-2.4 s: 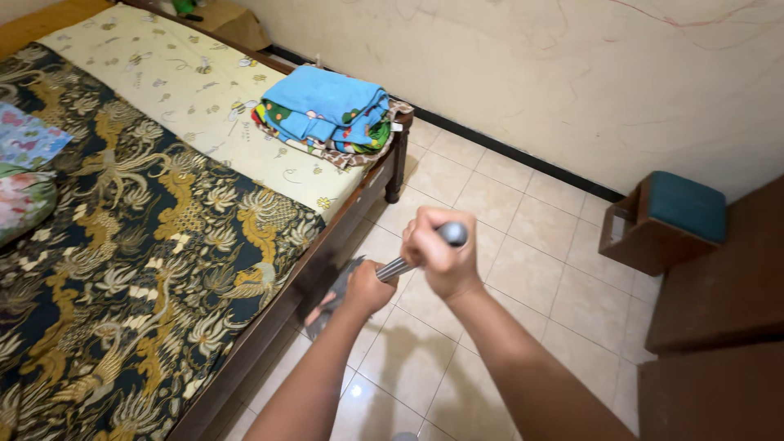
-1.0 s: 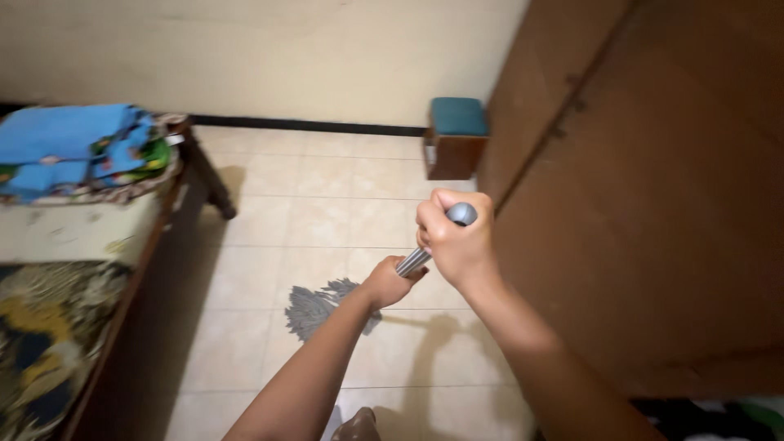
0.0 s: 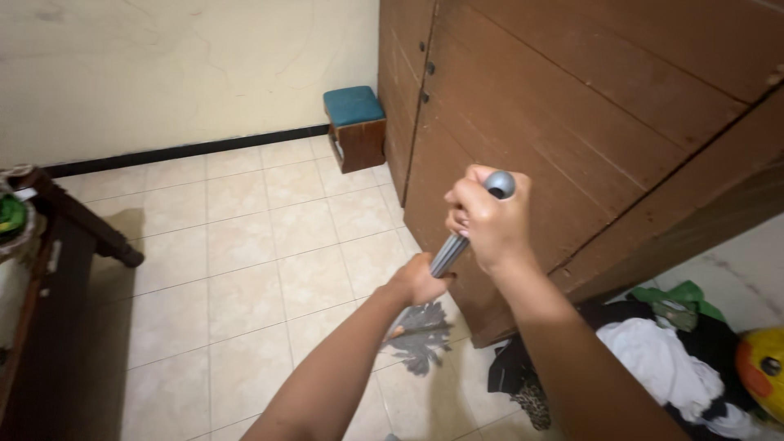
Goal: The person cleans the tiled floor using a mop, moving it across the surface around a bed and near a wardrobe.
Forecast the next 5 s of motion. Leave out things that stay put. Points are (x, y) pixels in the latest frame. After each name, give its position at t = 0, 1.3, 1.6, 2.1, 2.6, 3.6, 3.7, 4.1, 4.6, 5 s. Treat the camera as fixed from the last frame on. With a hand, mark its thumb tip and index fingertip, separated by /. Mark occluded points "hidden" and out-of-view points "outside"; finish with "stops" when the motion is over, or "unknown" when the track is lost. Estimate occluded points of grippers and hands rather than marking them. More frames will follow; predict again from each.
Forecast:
grey string mop with metal handle: (442, 262) (561, 318) (574, 326) (484, 315) (550, 315) (544, 319) (530, 312) (385, 290) (284, 304) (282, 345)
left hand: (454, 276)/(441, 276) (559, 328)/(555, 330) (569, 337)/(559, 333) (470, 320)/(463, 324) (554, 324)/(533, 334) (546, 331)/(530, 332) (523, 323)/(512, 326) (383, 304)/(373, 309) (305, 314)/(300, 316) (343, 315)/(342, 313)
right hand: (458, 187)/(470, 210) (619, 260)/(632, 294) (634, 275)/(656, 309) (563, 273)/(570, 299) (614, 264)/(618, 302) (611, 274)/(618, 306) (589, 256)/(598, 288) (426, 221)/(435, 246) (287, 244)/(299, 270) (205, 273)/(231, 293)

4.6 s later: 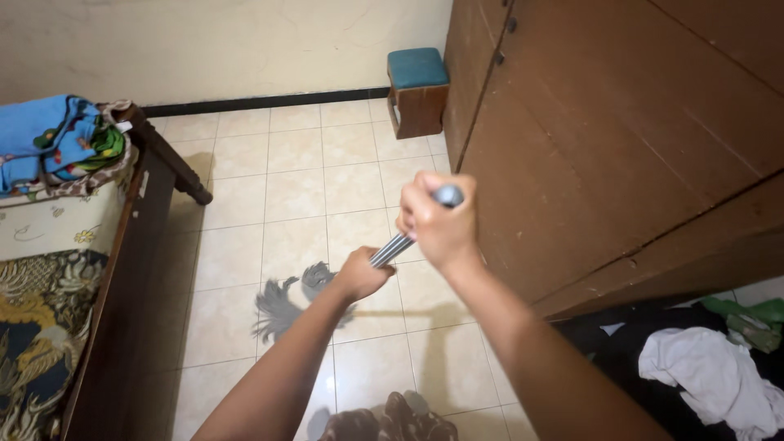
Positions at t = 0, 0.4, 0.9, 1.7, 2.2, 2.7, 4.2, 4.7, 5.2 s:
grey string mop with metal handle: (382, 256) (385, 294) (320, 273) (189, 344) (256, 322) (218, 345) (275, 399) (212, 414) (202, 424)
left hand: (391, 270)/(385, 272) (434, 275)/(431, 273) (358, 281)/(349, 287) (235, 343)/(233, 343) (334, 315)/(318, 333) (294, 334)/(277, 349) (345, 381)/(351, 356) (270, 405)/(263, 398) (245, 411)/(237, 417)
right hand: (408, 191)/(420, 219) (337, 209)/(361, 232) (268, 193)/(277, 214) (147, 319)/(161, 339) (131, 251)/(153, 285) (74, 292)/(89, 310) (144, 362)/(178, 388) (120, 401)/(131, 427) (163, 429)/outside

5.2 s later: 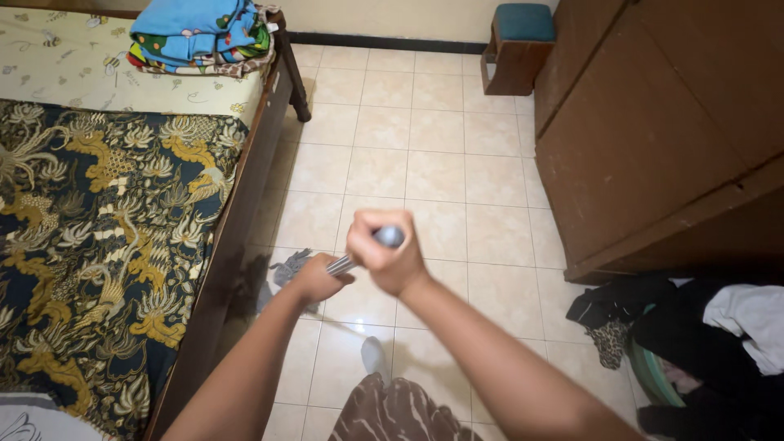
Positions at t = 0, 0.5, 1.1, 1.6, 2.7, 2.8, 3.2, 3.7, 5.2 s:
grey string mop with metal handle: (339, 266) (472, 261) (472, 307) (446, 278) outside outside outside (693, 369) (627, 329)
left hand: (349, 282)/(340, 285) (497, 278)/(485, 273) (516, 310)/(524, 296) (440, 277)/(434, 280) outside outside (728, 391)/(701, 386) (637, 359)/(618, 359) (577, 320)/(562, 322)
right hand: (354, 234)/(366, 253) (470, 184)/(505, 213) (452, 267)/(479, 288) (495, 268)/(504, 286) outside outside outside outside outside

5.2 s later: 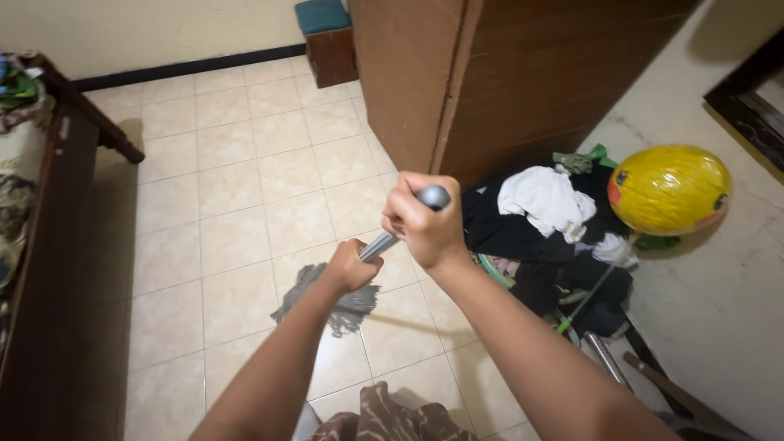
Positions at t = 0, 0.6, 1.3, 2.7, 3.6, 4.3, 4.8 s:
grey string mop with metal handle: (371, 251) (331, 238) (173, 279) outside (54, 332) outside outside
left hand: (379, 262)/(371, 269) (370, 248)/(360, 256) (224, 282)/(221, 293) outside (113, 288)/(117, 285) (66, 431)/(78, 437) outside
right hand: (396, 199)/(410, 218) (254, 160)/(269, 179) (89, 227)/(111, 238) outside outside outside outside

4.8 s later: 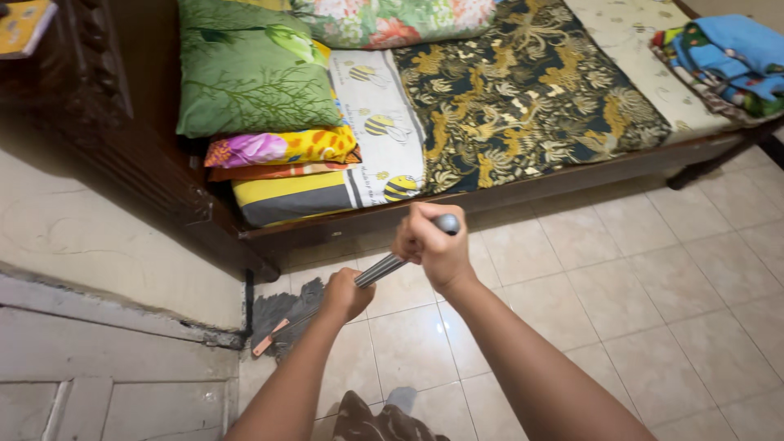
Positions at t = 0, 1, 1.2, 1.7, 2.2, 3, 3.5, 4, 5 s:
grey string mop with metal handle: (369, 276) (545, 286) (526, 277) (410, 291) (357, 341) (505, 377) (471, 371) (392, 381) outside
left hand: (372, 282)/(369, 293) (589, 291)/(589, 285) (569, 285)/(567, 270) (417, 297)/(406, 305) (362, 330)/(357, 339) (553, 353)/(546, 349) (466, 362)/(447, 366) (387, 372)/(373, 376) (552, 438)/(556, 416)
right hand: (409, 218)/(425, 242) (565, 254)/(575, 275) (532, 237)/(542, 256) (438, 232)/(450, 253) (393, 310)/(408, 343) (504, 378)/(529, 399) (541, 355)/(558, 384) (447, 369)/(462, 402) outside

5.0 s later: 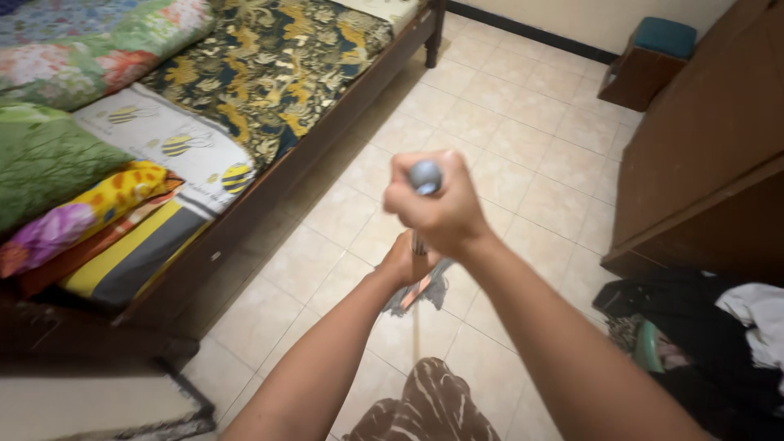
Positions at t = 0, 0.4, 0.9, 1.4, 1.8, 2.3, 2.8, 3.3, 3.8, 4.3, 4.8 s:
grey string mop with metal handle: (419, 246) (329, 304) (388, 326) (529, 306) (667, 371) (658, 380) (473, 315) (548, 347) (585, 375) (557, 384) (544, 363)
left hand: (445, 252)/(438, 238) (349, 311)/(335, 323) (393, 317)/(381, 330) (517, 303)/(510, 307) (661, 379)/(650, 374) (620, 383)/(603, 379) (456, 312)/(445, 313) (529, 348)/(511, 345) (623, 393)/(626, 376) (566, 376)/(570, 343) (540, 356)/(529, 360)
right hand: (393, 192)/(407, 209) (326, 222)/(342, 242) (441, 280)/(459, 307) (626, 309)/(620, 336) (779, 352)/(782, 386) outside/(783, 399) (561, 306)/(560, 333) (665, 329)/(662, 368) (623, 329)/(637, 362) (606, 362)/(610, 387) (634, 339)/(627, 365)

